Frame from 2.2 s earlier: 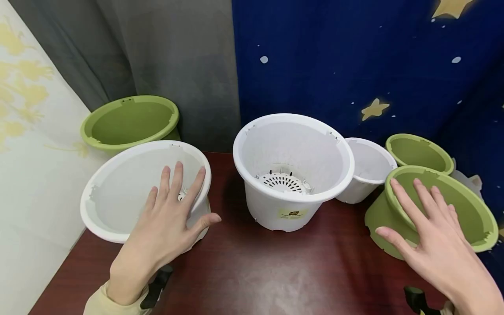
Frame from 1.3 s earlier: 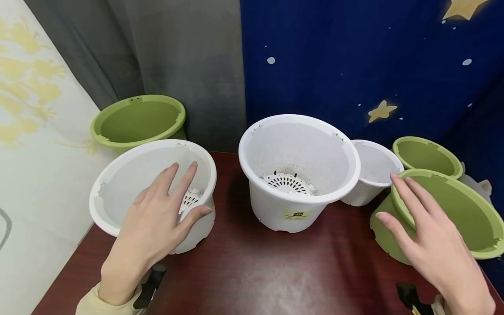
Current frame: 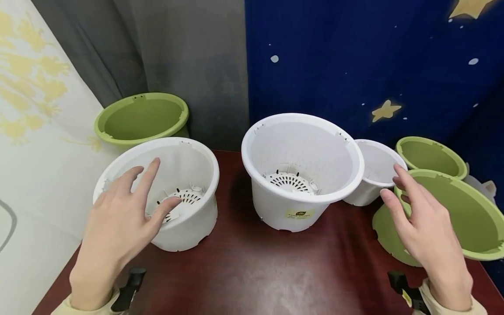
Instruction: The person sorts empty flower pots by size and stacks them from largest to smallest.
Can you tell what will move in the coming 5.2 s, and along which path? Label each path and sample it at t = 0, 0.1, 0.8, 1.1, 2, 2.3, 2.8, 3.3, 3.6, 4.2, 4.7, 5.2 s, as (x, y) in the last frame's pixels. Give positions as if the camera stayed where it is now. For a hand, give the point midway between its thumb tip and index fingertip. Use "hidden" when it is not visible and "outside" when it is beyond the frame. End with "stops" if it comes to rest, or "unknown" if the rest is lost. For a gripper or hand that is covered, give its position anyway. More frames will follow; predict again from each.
left hand: (162, 181) (156, 180) (128, 173) (117, 171) (101, 174) (96, 177) (102, 185) (101, 185) (101, 184) (104, 180) (102, 178) (92, 174)
right hand: (387, 179) (386, 179) (381, 172) (378, 169) (359, 165) (356, 163) (353, 161) (351, 159) stops

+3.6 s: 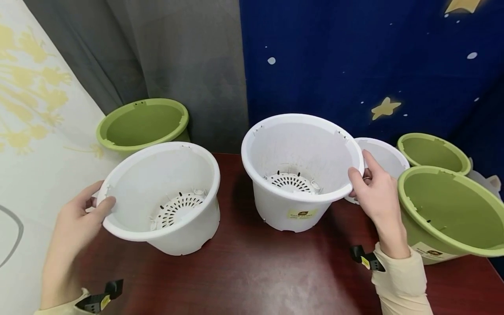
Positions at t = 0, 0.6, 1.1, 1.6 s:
left hand: (104, 190) (107, 187) (105, 184) (95, 181)

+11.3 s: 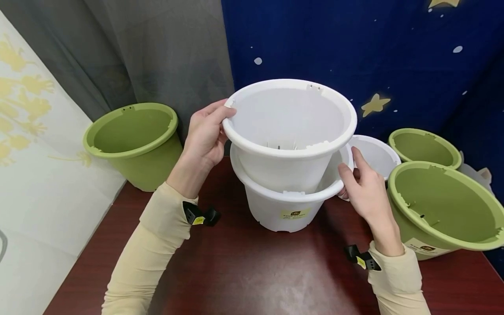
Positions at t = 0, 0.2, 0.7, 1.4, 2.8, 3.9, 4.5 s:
medium white flower pot: (288, 138) (288, 141) (287, 144) (287, 148) (289, 156) (288, 159) (287, 160)
left hand: (231, 104) (231, 107) (231, 111) (231, 116) (239, 128) (233, 146) (231, 149)

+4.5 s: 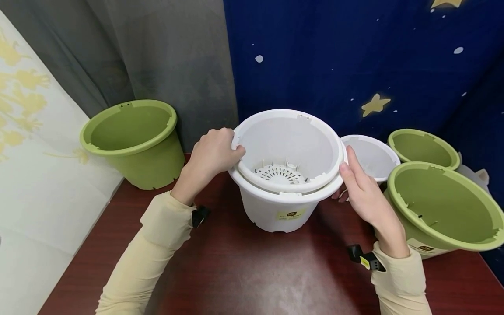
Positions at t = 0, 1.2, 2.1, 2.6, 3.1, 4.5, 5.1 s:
left hand: (231, 148) (232, 120) (213, 108) (196, 104) (180, 102) (138, 105) (126, 112)

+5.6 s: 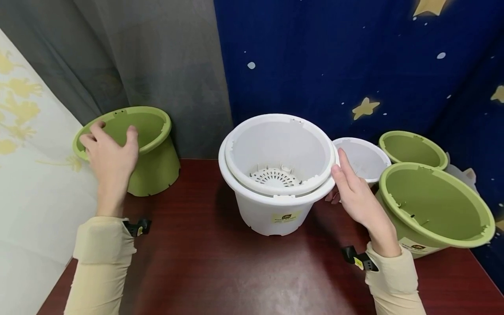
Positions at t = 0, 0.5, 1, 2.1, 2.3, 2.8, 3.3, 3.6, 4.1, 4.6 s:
left hand: (108, 123) (98, 129) (90, 133) (76, 146) (76, 147) (81, 151) (89, 150) (88, 149) (82, 151) (77, 152)

